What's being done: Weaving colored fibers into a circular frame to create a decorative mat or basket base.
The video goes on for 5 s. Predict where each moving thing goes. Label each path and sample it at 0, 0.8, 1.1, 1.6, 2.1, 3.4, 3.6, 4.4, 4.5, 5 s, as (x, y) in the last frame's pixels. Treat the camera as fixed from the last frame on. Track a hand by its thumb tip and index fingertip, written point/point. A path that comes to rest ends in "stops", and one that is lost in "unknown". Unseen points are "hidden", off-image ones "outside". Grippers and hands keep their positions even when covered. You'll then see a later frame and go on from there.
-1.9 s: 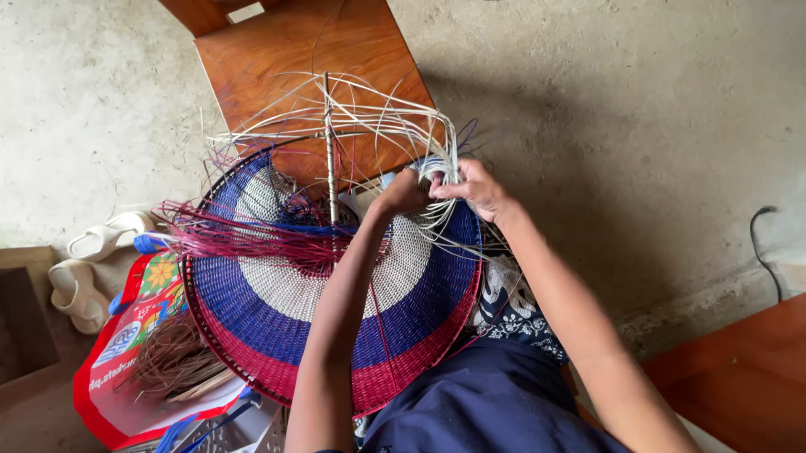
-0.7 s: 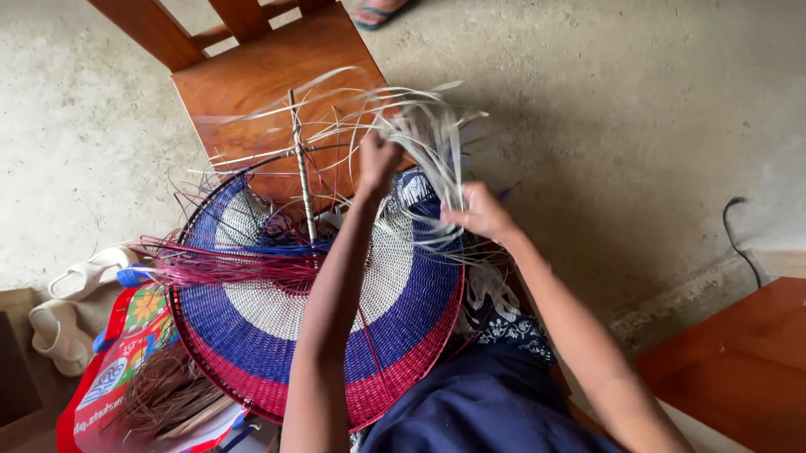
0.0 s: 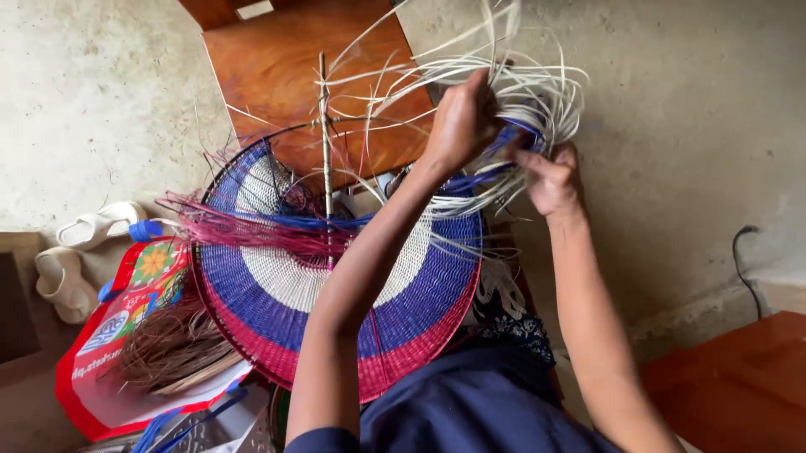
bunch of white fibers: (529, 113) (524, 160) (525, 139) (517, 151) (517, 140) (504, 138) (531, 133) (567, 189) (585, 188) (609, 203)
bunch of blue fibers: (497, 157) (485, 200) (480, 193) (482, 176) (481, 168) (479, 151) (484, 159) (447, 205) stops
right hand: (509, 163)/(511, 155) (527, 212)/(522, 201) (508, 202)/(506, 190) (484, 203)/(486, 194) (484, 181)/(483, 168) (527, 88)/(514, 96) (547, 71)/(534, 77) (589, 261)/(577, 282) (589, 246)/(574, 267) (588, 218)/(546, 197)

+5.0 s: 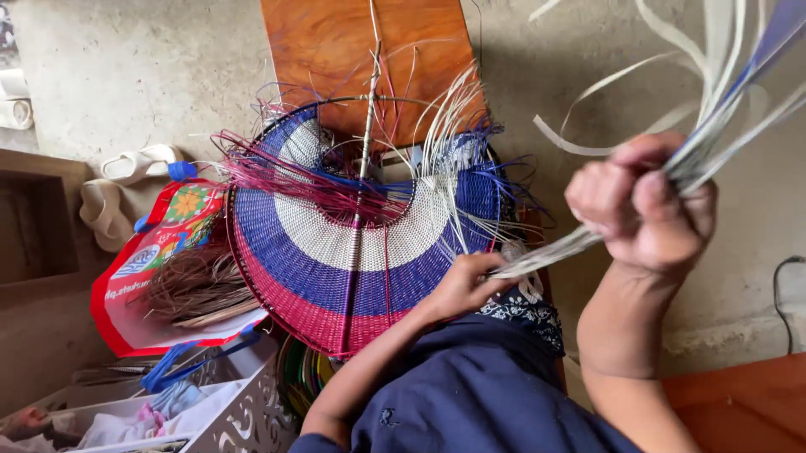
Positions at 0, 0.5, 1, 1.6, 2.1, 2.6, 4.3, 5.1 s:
round woven mat on hoop frame: (365, 229) (368, 228) (363, 219) (364, 219) (362, 216) (363, 214) (354, 218) (352, 218)
bunch of white fibers: (655, 189) (381, 283) (363, 296) (347, 336) (406, 212) stops
bunch of blue fibers: (497, 176) (497, 176) (497, 176) (477, 136) (481, 125) (486, 113) (481, 106) (482, 126)
left hand: (513, 282)/(512, 275) (389, 277)/(397, 302) (382, 300)/(382, 305) (219, 408)/(234, 386) (162, 353)/(196, 307) (456, 213)/(448, 213) (473, 166)/(473, 164) (472, 161)/(472, 164)
right hand: (641, 180)/(598, 155) (440, 167)/(454, 173) (457, 104)/(457, 93) (480, 166)/(480, 160) (487, 170)/(485, 160) (474, 169)/(467, 169) unknown

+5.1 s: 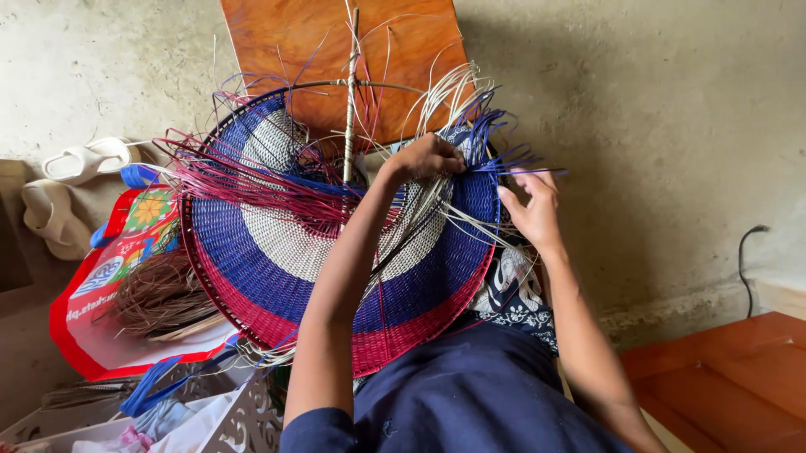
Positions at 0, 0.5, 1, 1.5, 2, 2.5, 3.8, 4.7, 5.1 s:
bunch of blue fibers: (489, 145) (489, 142) (492, 141) (502, 128) (482, 120) (486, 137) (483, 124) (472, 127) (476, 132)
left hand: (468, 165)/(466, 167) (467, 164)/(468, 168) (468, 166)/(467, 165) (467, 165)/(464, 162) (466, 170)/(464, 164) (459, 174)/(456, 177) (465, 173)/(457, 172) (460, 165)/(454, 162) (465, 169)/(451, 174)
right hand: (501, 188)/(511, 167) (495, 198)/(506, 189) (470, 167)/(477, 150) (476, 155)/(478, 151) (453, 158)/(461, 153) (459, 175)/(466, 171) (469, 143)/(473, 142) (462, 156)/(468, 154) (464, 180)/(467, 172)

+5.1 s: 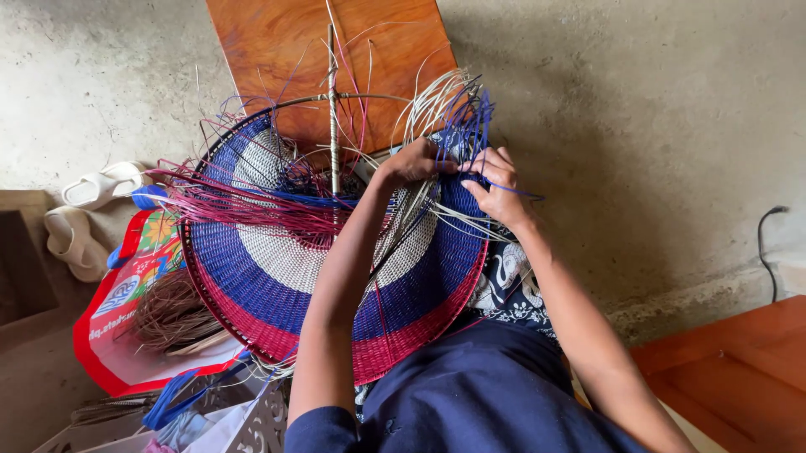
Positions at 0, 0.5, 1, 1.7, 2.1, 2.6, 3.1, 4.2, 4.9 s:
left hand: (459, 169)/(446, 175) (461, 165)/(447, 166) (457, 159)/(445, 167) (458, 164)/(448, 166) (464, 153)/(454, 160) (462, 164)/(457, 162) (460, 163)/(452, 164) (458, 174)/(437, 177) (465, 165)/(452, 171)
right hand: (459, 180)/(460, 172) (460, 151)/(467, 151) (456, 163)/(463, 161) (456, 155)/(461, 153) (458, 160)/(462, 157) (454, 155)/(460, 150) (455, 154)/(458, 147) (456, 159)/(466, 157) (461, 171)/(467, 167)

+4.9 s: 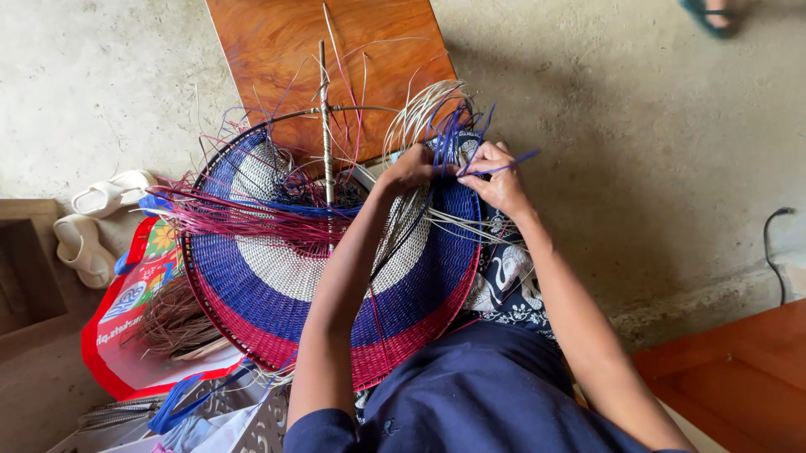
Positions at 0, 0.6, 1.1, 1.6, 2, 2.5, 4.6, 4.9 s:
bunch of blue fibers: (453, 142) (449, 139) (454, 136) (459, 136) (457, 136) (457, 136) hidden (550, 307)
left hand: (462, 171)/(450, 177) (465, 169)/(457, 169) (455, 167)/(442, 172) (460, 163)/(451, 163) (465, 166)/(457, 163) (465, 164)/(457, 163) (457, 162)/(430, 139) (461, 171)/(448, 136)
right hand: (458, 177)/(464, 173) (459, 160)/(462, 152) (465, 170)/(465, 163) (462, 151)/(459, 143) stops

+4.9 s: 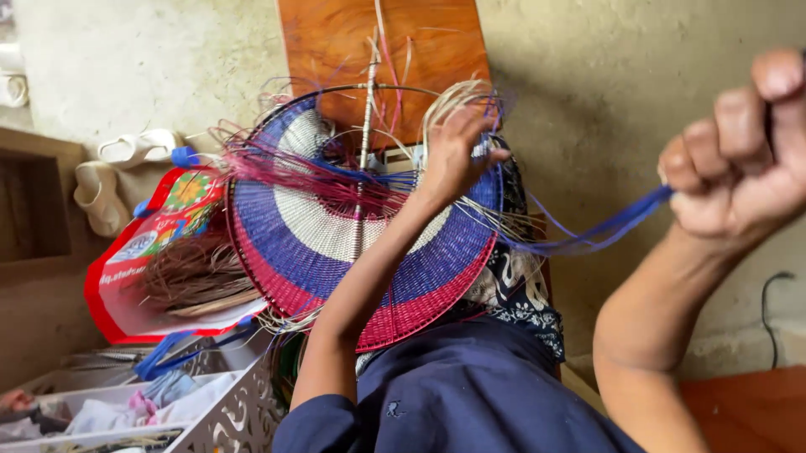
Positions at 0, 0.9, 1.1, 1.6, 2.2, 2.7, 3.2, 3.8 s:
round woven mat on hoop frame: (365, 220) (372, 219) (371, 219) (371, 216) (374, 211) (383, 210) stops
bunch of white fibers: (371, 267) (371, 267) (371, 267) (371, 267) (372, 276) (369, 275) (349, 281) (374, 262)
bunch of blue fibers: (611, 226) (477, 261) (477, 261) (477, 261) (454, 355) (380, 266) (331, 287) (339, 273)
left hand: (502, 155)/(495, 121) outside/(254, 430) (23, 446)/outside (430, 205)/(411, 156) (445, 238)/(429, 215) (350, 301)/(350, 289) (277, 329)/(227, 285) (441, 169)/(433, 178)
right hand: (792, 80)/(771, 101) (490, 179)/(515, 155) (481, 193)/(517, 158) (488, 190)/(510, 170) (423, 342)/(409, 302) (403, 244)/(399, 228) (414, 257)/(409, 234) (434, 157)/(452, 147)

